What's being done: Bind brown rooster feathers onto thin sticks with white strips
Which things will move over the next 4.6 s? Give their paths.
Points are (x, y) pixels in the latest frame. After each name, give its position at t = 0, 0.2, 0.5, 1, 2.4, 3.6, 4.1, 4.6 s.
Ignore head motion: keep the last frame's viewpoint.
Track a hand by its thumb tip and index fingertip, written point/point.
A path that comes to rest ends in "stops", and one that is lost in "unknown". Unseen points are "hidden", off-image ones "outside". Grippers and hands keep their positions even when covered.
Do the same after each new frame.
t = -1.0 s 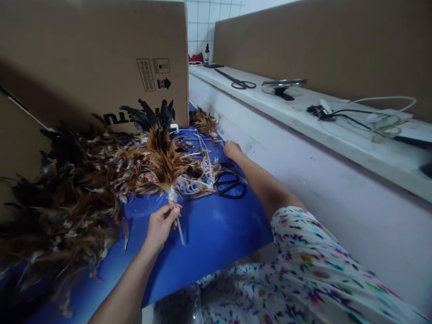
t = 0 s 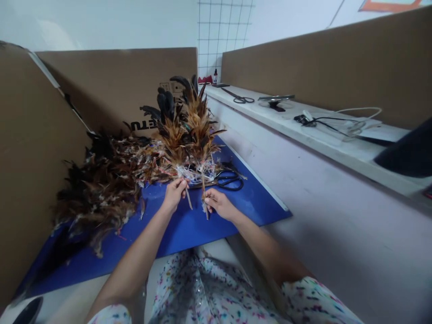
brown and black feather bundle on a stick: (173, 140) (168, 138) (172, 140) (176, 142) (167, 139) (162, 139) (178, 143) (188, 144)
bound brown feather bundle on a stick: (199, 131) (195, 128) (200, 130) (198, 129) (192, 142) (225, 111) (216, 124) (209, 134)
left hand: (189, 180)/(189, 182) (186, 181)/(187, 182) (188, 183)/(189, 184) (190, 184)/(191, 185) (182, 176)/(183, 175) (182, 179)/(184, 178) (189, 183)/(192, 184) (196, 187)/(198, 189)
right hand: (202, 199)/(206, 199) (200, 199)/(203, 199) (201, 197)/(204, 196) (200, 200)/(203, 198) (198, 208)/(202, 206) (227, 155)/(228, 155) unknown

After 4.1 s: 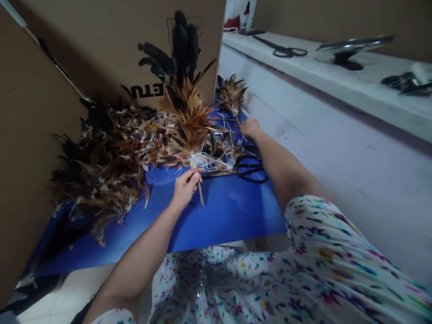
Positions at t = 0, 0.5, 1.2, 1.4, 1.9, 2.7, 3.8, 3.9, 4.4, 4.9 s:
brown and black feather bundle on a stick: (189, 117) (203, 119) (212, 137) (205, 151) (205, 149) (204, 148) stops
bound brown feather bundle on a stick: (242, 90) (230, 104) stops
left hand: (201, 172)/(204, 172) (211, 179)/(211, 179) (212, 188)/(215, 191) (196, 179)/(202, 177) (137, 164)/(126, 163) (117, 164)/(90, 149) unknown

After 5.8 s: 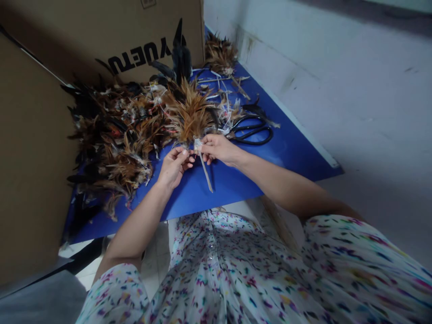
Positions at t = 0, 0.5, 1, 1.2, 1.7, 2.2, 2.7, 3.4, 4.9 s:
brown and black feather bundle on a stick: (190, 110) (188, 113) (189, 115) (189, 115) (186, 113) (185, 113) (195, 114) (198, 118) (194, 122)
left hand: (192, 150)/(183, 152) (196, 153)/(189, 156) (197, 153)/(189, 156) (197, 153)/(188, 156) (196, 153)/(196, 161) (196, 151)/(196, 154) (198, 151)/(200, 156) (195, 148)/(198, 159) (195, 157)/(191, 160)
right hand: (195, 149)/(200, 146) (191, 156)/(196, 151) (192, 157)/(195, 151) (192, 157)/(195, 151) (189, 158)/(195, 151) (193, 156)/(198, 152) (193, 147)/(197, 147) (190, 151)/(196, 152) (143, 157)/(146, 157)

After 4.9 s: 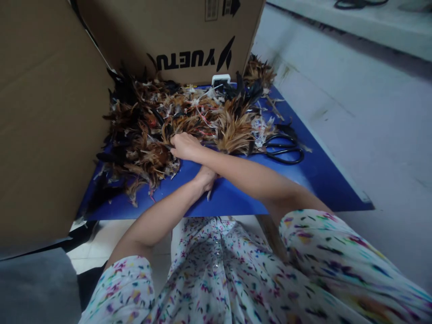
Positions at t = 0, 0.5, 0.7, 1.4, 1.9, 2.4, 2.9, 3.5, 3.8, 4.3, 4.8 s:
brown and black feather bundle on a stick: (234, 128) (232, 108) (228, 117) (232, 112) (233, 115) (235, 115) (244, 115) stops
small brown feather tuft: (173, 135) (205, 125) (237, 123) (234, 136) (229, 138) hidden hidden hidden hidden hidden hidden
left hand: (224, 161)/(220, 163) (221, 154)/(225, 164) (219, 151)/(224, 161) (222, 147)/(223, 154) (222, 148)/(226, 160) (228, 150)/(223, 161) (234, 153)/(227, 162) (219, 152)/(232, 159) (220, 151)/(237, 160) (228, 158)/(234, 162) (237, 158)/(230, 165)
right hand: (173, 150)/(174, 151) (198, 137)/(204, 134) (225, 134)/(234, 140) (226, 148)/(228, 154) (222, 153)/(228, 157) (223, 155)/(224, 151) (222, 144)/(229, 148) (225, 145)/(228, 148) (226, 146)/(229, 148) (226, 148)/(229, 150) (226, 146)/(230, 152)

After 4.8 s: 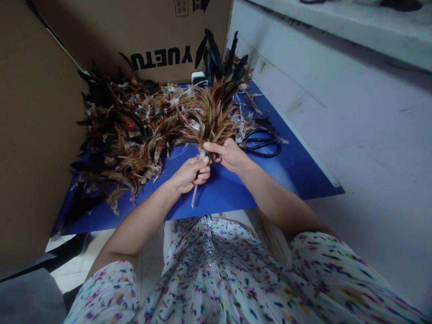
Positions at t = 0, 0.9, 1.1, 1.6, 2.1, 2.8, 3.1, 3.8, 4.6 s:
brown and black feather bundle on a stick: (216, 112) (220, 110) (217, 112) (200, 115) (202, 121) (201, 109) stops
brown feather tuft with white base: hidden hidden hidden hidden hidden (152, 143) (153, 144) (155, 147) (198, 143)
left hand: (215, 157)/(210, 164) (208, 155)/(211, 163) (208, 155)/(210, 163) (201, 152)/(195, 160) (204, 160)/(195, 162) (201, 151)/(194, 159) (201, 154)/(195, 159) (202, 155)/(196, 160) (200, 163)/(195, 161)
right hand: (202, 145)/(209, 151) (201, 149)/(207, 148) (200, 150)/(208, 149) (202, 134)/(202, 127) (153, 149)/(146, 153) (158, 136)/(154, 137) unknown

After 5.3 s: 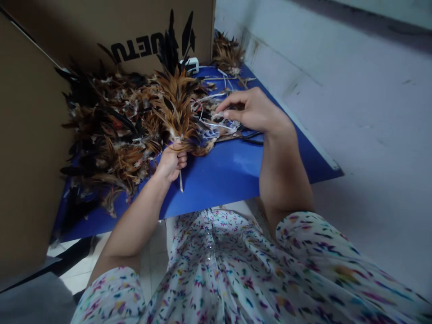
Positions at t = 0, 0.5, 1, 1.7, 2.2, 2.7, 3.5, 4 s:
brown and black feather bundle on a stick: (175, 106) (171, 96) (186, 94) (188, 95) (184, 91) (175, 92) (187, 91) (190, 92)
brown feather tuft with white base: (215, 113) (188, 132) (185, 136) (185, 137) hidden hidden hidden hidden
thin drooping brown feather tuft: (205, 148) (200, 167) stops
left hand: (183, 143)/(178, 150) (180, 135)/(174, 147) (187, 143)/(183, 149) (186, 141)/(183, 150) (186, 138)/(181, 152) (182, 133)/(179, 150) (183, 136)/(193, 146) (181, 134)/(194, 146)
right hand: (218, 115)/(217, 113) (192, 130)/(184, 134) (189, 137)/(183, 144) (189, 139)/(183, 143) (189, 122)/(186, 119) (171, 145)/(182, 147) (175, 123)/(178, 134) (175, 121)/(181, 139)

